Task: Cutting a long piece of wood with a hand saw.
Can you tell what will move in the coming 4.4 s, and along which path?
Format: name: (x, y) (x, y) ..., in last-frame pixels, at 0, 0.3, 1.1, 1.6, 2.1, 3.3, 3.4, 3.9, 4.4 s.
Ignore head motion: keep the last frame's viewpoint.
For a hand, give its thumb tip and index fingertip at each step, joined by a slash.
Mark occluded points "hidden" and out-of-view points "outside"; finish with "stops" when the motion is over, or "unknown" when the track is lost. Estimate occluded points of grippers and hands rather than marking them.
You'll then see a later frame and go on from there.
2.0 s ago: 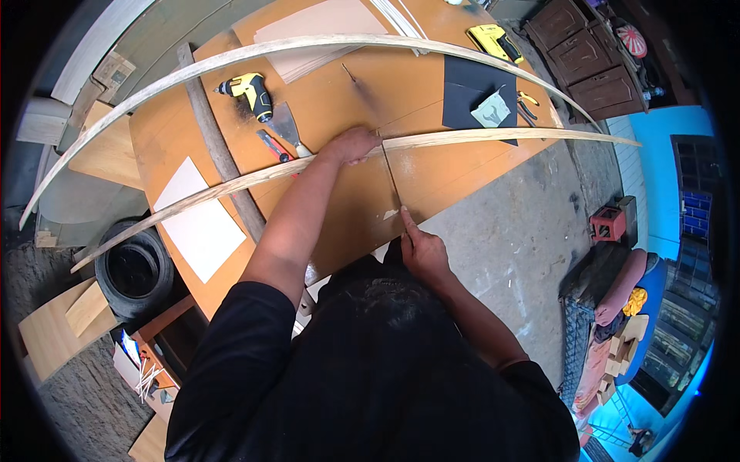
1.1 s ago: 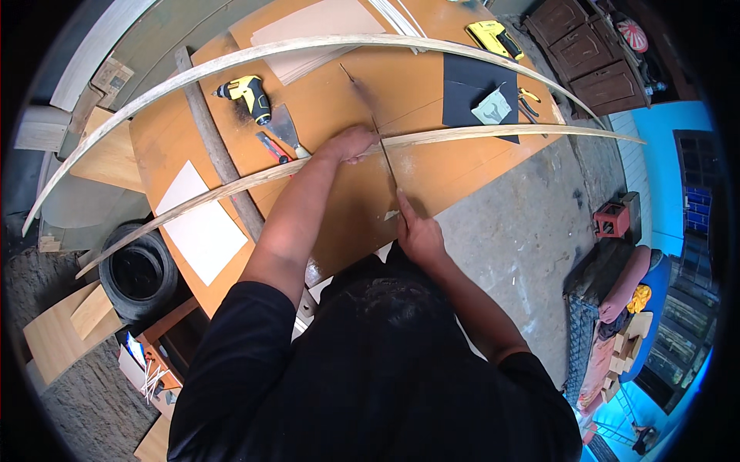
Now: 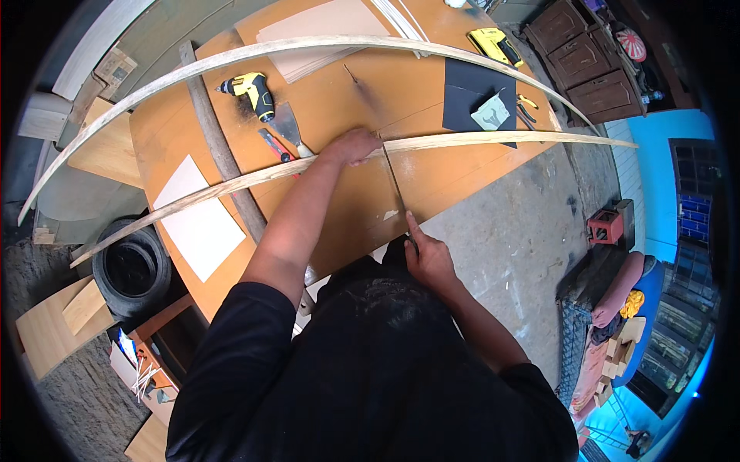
narrow hand saw: (395, 185) (395, 183) (393, 178) (391, 176) (387, 158) (387, 163) (393, 182) (390, 174) (389, 169)
right hand: (408, 243)/(412, 211) (401, 235)/(406, 206) (401, 224)/(411, 226) (398, 222)/(409, 223) (394, 202)/(406, 201) (396, 207)/(406, 208) (402, 228)/(411, 230) (398, 221)/(408, 221) (395, 218)/(407, 217)

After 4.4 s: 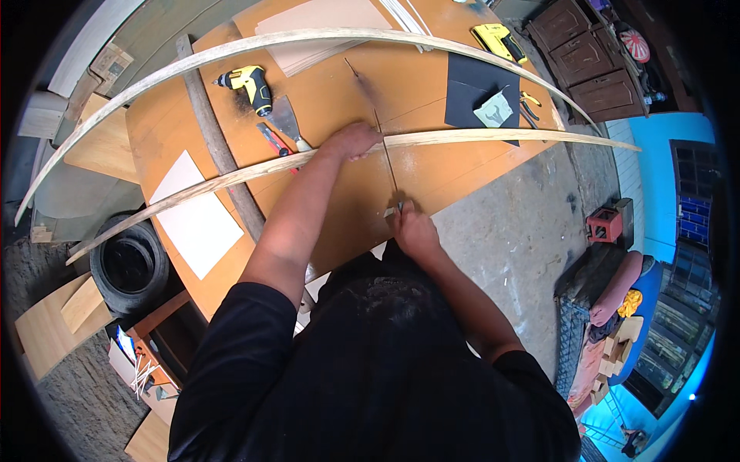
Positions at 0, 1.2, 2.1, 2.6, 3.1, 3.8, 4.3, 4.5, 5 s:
narrow hand saw: (388, 164) (391, 172) (392, 173) (419, 169) (421, 140) (423, 107) (417, 115) (383, 96) (391, 102)
wood strip section with dark grain: (217, 184) (217, 184) (215, 184) (216, 183) (209, 196) (211, 183) (205, 192) stops
left hand: (381, 140)/(367, 151) (378, 139)/(365, 149) (374, 141)/(362, 149) (377, 138)/(367, 147) (370, 152)/(363, 146) (379, 144)/(379, 127) (379, 161)/(373, 146) (379, 162)/(373, 147) (381, 167)/(373, 150)
right hand: (395, 213)/(406, 213) (399, 218)/(409, 220) (400, 217)/(409, 220) (423, 197)/(427, 198) (458, 152)/(454, 132) (458, 138)/(453, 122) (453, 138)/(445, 120) (423, 113)/(417, 97) (419, 144)/(410, 120)

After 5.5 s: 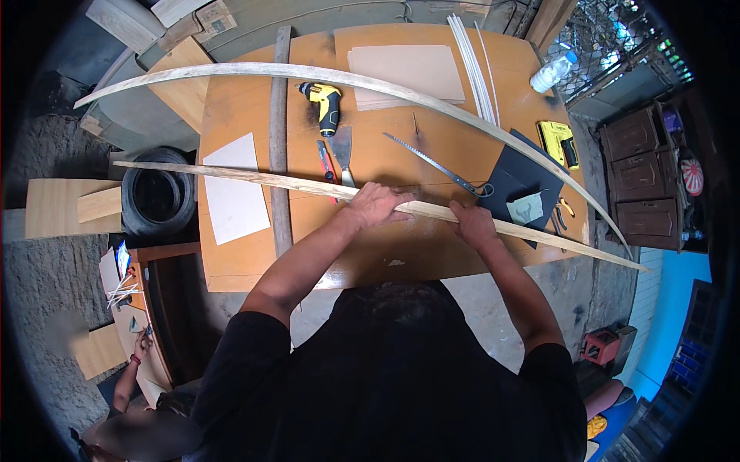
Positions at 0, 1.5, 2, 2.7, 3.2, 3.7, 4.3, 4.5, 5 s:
wood strip section with dark grain: (259, 178) (267, 173) (213, 172) (172, 201) (159, 211) (149, 202) (142, 217) (140, 222) (137, 230)
pale wood strip section: (534, 234) (696, 267) (692, 315) (691, 331) (650, 199) (602, 158) (591, 160) (589, 158) (549, 161)
left hand: (407, 221)/(409, 198) (378, 197)/(397, 181) (349, 185)/(375, 154) (346, 195)/(349, 164) (325, 216)/(339, 173) (320, 206)/(313, 156) (305, 234)/(293, 190) (298, 238)/(284, 198) (288, 270)/(288, 231)

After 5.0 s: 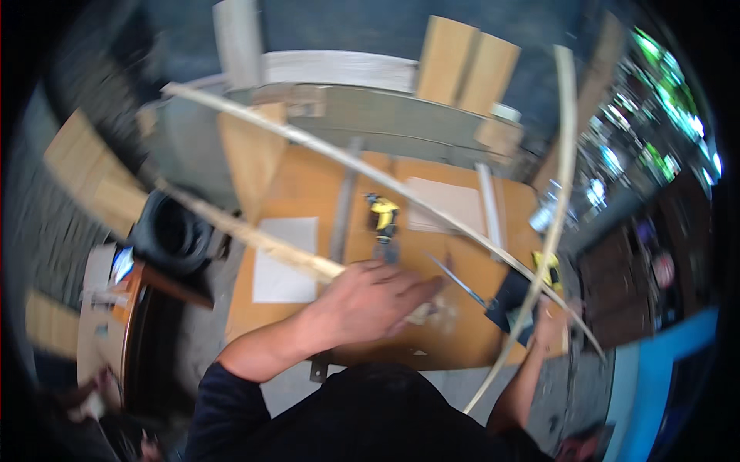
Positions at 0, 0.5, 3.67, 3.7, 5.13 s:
wood strip section with dark grain: (272, 245) (272, 241) (65, 317) (67, 309) (134, 185)
pale wood strip section: (540, 277) (551, 243) (73, 310) (74, 305) (138, 184)
long pale wood strip: (410, 194) (410, 194) (410, 194) (410, 194) (297, 132)
left hand: (412, 314)/(443, 280) (397, 298)/(437, 258) unknown
right hand: (535, 297)/(564, 297) (520, 313)/(525, 306) unknown

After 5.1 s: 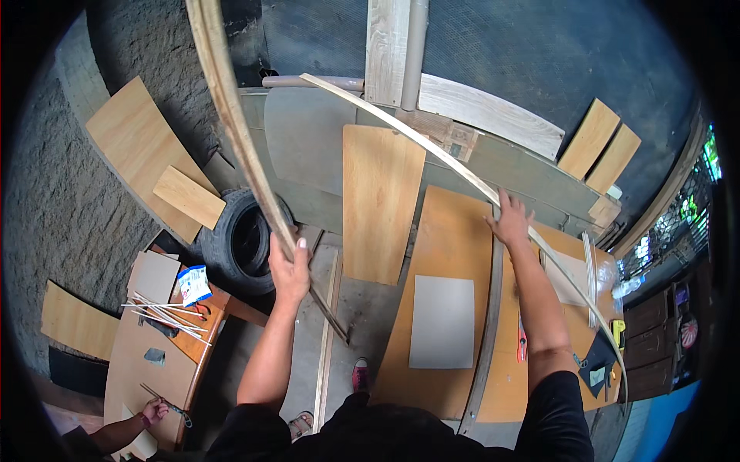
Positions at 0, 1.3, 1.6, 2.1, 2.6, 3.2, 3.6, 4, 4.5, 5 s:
wood strip section with dark grain: (268, 208) (416, 137) (424, 121) (397, 113) (448, 123) (433, 134) stops
pale wood strip section: (275, 208) (419, 137) (428, 122) (402, 117) (452, 127) (437, 135) stops
long pale wood strip: (491, 194) hidden (676, 314) (665, 222) (596, 305) (518, 279) (540, 313) (514, 344) (454, 363) (471, 380)
left hand: (301, 238)/(293, 229) (436, 118)/(424, 115) (438, 113)/(425, 108) (430, 122)/(412, 107) (441, 132)/(433, 111) (507, 246)/(503, 222) (504, 260)/(487, 207) (506, 372)/(500, 335) (540, 389)/(542, 386) (504, 373)/(508, 369)

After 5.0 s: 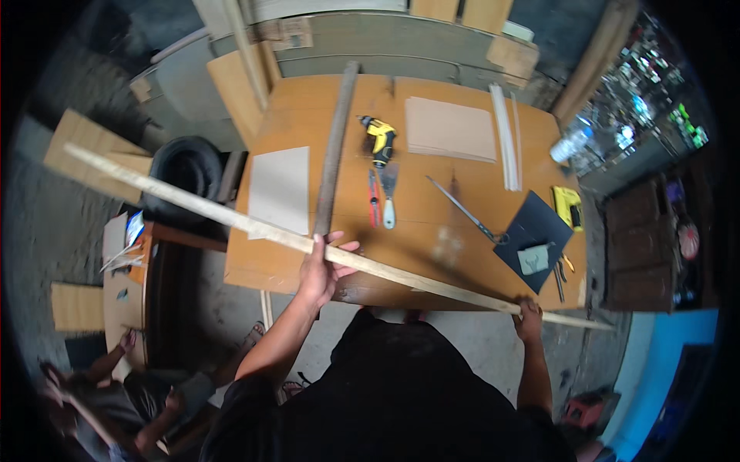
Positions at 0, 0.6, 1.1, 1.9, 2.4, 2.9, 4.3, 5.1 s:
long pale wood strip: (358, 262) (356, 213) (376, 199) (364, 211) (397, 230) (368, 217) (367, 207) (369, 206)
left hand: (316, 236)/(341, 235) (298, 181)/(280, 190) (336, 229)/(319, 208) (327, 216)/(329, 197) (316, 211)/(321, 195) (309, 202)/(313, 192) (312, 218)/(305, 196) (306, 346)/(303, 341)
right hand: (514, 316)/(520, 300) (501, 288)/(500, 265) (429, 233)/(426, 211) (361, 221)/(361, 199) (446, 261)/(447, 238) (449, 256)/(443, 235) (499, 254)/(487, 253) (454, 264)/(451, 271)

